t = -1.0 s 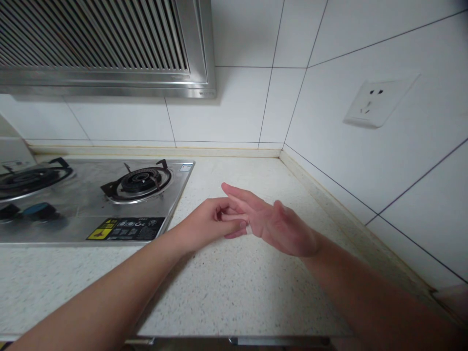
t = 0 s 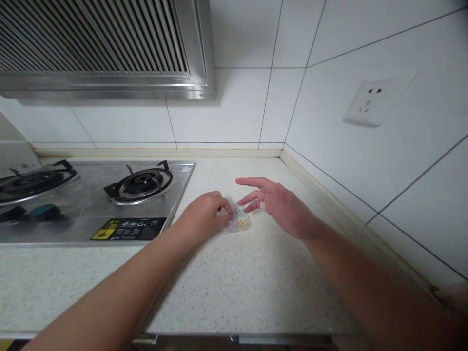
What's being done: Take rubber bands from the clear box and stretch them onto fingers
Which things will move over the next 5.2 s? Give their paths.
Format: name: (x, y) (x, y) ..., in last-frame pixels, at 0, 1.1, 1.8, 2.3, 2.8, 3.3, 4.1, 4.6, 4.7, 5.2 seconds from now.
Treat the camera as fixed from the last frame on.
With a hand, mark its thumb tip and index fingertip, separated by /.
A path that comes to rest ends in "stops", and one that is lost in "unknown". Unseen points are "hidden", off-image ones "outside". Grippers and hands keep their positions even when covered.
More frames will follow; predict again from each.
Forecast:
pale pink rubber band: hidden hidden (232, 201) (236, 198) (240, 200) (241, 207) (246, 209) (245, 224) (245, 221) hidden
left hand: (231, 217)/(232, 216) (232, 200)/(234, 204) (235, 196)/(241, 197) (239, 197)/(241, 191) (242, 201)/(237, 194) (247, 213)/(248, 206) (248, 215)/(245, 209) (254, 232)/(252, 234) (254, 234)/(252, 229) (249, 229)/(249, 223)
right hand: (273, 181)/(241, 182) (263, 183)/(245, 183) (271, 178)/(243, 182) (271, 181)/(244, 180) (280, 184)/(241, 180) (284, 191)/(237, 180) (287, 187)/(234, 180) (277, 206)/(222, 195) (280, 201)/(225, 191) (276, 193)/(224, 187)

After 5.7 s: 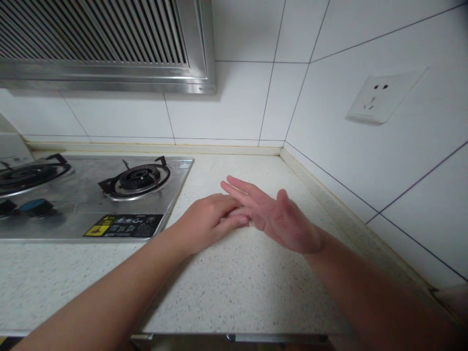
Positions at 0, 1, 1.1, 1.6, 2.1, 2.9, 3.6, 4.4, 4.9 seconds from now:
pale pink rubber band: hidden hidden hidden hidden (236, 202) (234, 196) (236, 191) stops
left hand: (247, 218)/(249, 213) (226, 221)/(226, 223) (228, 220)/(227, 221) (230, 217)/(231, 221) (237, 199)/(238, 205) (237, 199)/(240, 189) (238, 194)/(238, 187) (239, 197)/(235, 187) (241, 199)/(239, 189)
right hand: (282, 181)/(228, 179) (278, 177)/(241, 177) (280, 174)/(244, 175) (282, 172)/(246, 173) (279, 176)/(245, 179) (284, 175)/(247, 177) (291, 176)/(251, 175) (292, 177)/(249, 178) (293, 183)/(246, 180)

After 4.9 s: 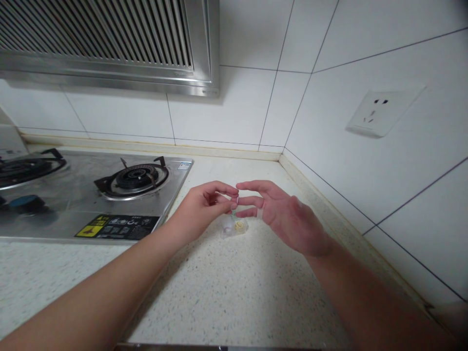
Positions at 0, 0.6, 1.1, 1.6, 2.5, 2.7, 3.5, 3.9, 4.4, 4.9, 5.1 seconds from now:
pale pink rubber band: (237, 200) (243, 210) (246, 211) (247, 221) (246, 222) (247, 216) hidden hidden hidden hidden hidden
left hand: (239, 205)/(237, 195) (250, 217)/(254, 207) (246, 219)/(246, 209) (251, 232)/(253, 233) (247, 229)/(250, 232) (246, 219)/(247, 222) (234, 206)/(229, 217) (225, 223)/(224, 225) (225, 218)/(222, 221) (235, 200)/(237, 206) (237, 202)/(241, 208)
right hand: (294, 193)/(246, 186) (291, 201)/(234, 188) (301, 198)/(238, 185) (280, 212)/(224, 195) (279, 213)/(222, 196) (280, 210)/(225, 193) (287, 181)/(244, 183) (281, 183)/(243, 185) (279, 185)/(242, 188) stops

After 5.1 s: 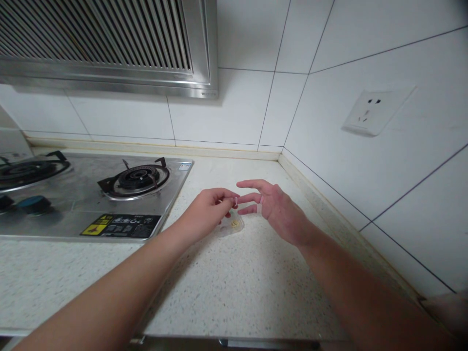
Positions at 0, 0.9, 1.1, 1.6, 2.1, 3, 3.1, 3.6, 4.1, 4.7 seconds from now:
pale pink rubber band: (235, 202) (240, 201) (241, 205) (246, 209) (247, 217) hidden hidden hidden hidden hidden
left hand: (236, 200)/(240, 206) (243, 201)/(239, 197) (248, 209)/(245, 203) (249, 217)/(248, 203) (255, 225)/(256, 224) (237, 203)/(235, 210) (231, 211)/(229, 215) (221, 224)/(223, 225) (224, 222)/(219, 224) (231, 198)/(230, 203)
right hand: (272, 182)/(241, 185) (279, 185)/(240, 182) (284, 187)/(235, 180) (287, 188)/(233, 181) (283, 198)/(227, 187) (279, 180)/(249, 177) (282, 179)/(253, 176) (275, 184)/(246, 181) (270, 185)/(241, 188) (271, 185)/(241, 188)

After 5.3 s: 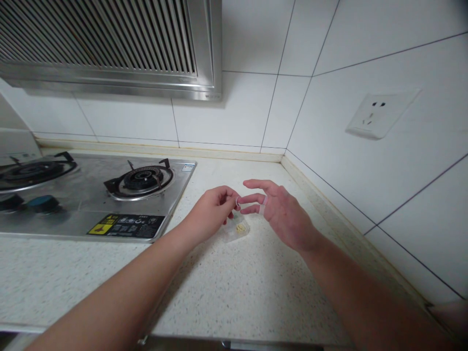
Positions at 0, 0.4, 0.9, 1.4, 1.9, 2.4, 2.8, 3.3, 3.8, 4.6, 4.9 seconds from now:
pale pink rubber band: (238, 205) (242, 198) (245, 205) (250, 207) (250, 217) (250, 216) (249, 220) hidden hidden hidden hidden
left hand: (238, 198)/(240, 204) (245, 199)/(249, 201) (250, 210)/(255, 206) (249, 214)/(249, 208) (258, 226)/(257, 229) (259, 223)/(255, 225) (258, 228)/(255, 232) (227, 195)/(229, 185) (218, 191)/(223, 192) (241, 236)/(244, 232) (245, 238)/(243, 238)
right hand: (278, 187)/(248, 185) (279, 182)/(251, 182) (285, 193)/(241, 184) (289, 192)/(238, 182) (285, 204)/(229, 192) (284, 200)/(230, 189) (284, 207)/(226, 194) (229, 254)/(222, 232) (216, 266)/(208, 243) (222, 268)/(219, 253) (223, 271)/(218, 256)

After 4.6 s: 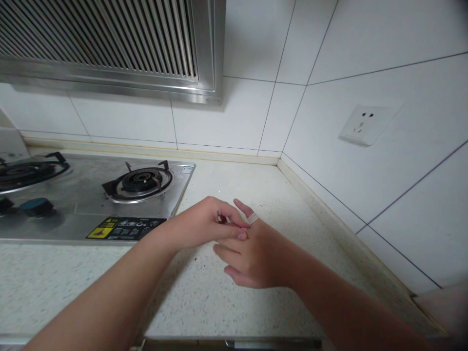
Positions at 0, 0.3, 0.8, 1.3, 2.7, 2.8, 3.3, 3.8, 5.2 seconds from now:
left hand: (246, 237)/(248, 233) (249, 239)/(247, 239) (232, 193)/(234, 198) (238, 214)/(236, 216) (236, 213)/(234, 220) (235, 211)/(233, 217) (237, 217)/(230, 216) (231, 216)/(229, 215) (234, 206)/(225, 215)
right hand: (226, 269)/(222, 255) (227, 272)/(221, 257) (249, 217)/(242, 207) (250, 211)/(245, 205) (253, 218)/(246, 210) (253, 219)/(246, 211) (251, 221)/(244, 214) (251, 223)/(245, 216) (246, 235)/(239, 228)

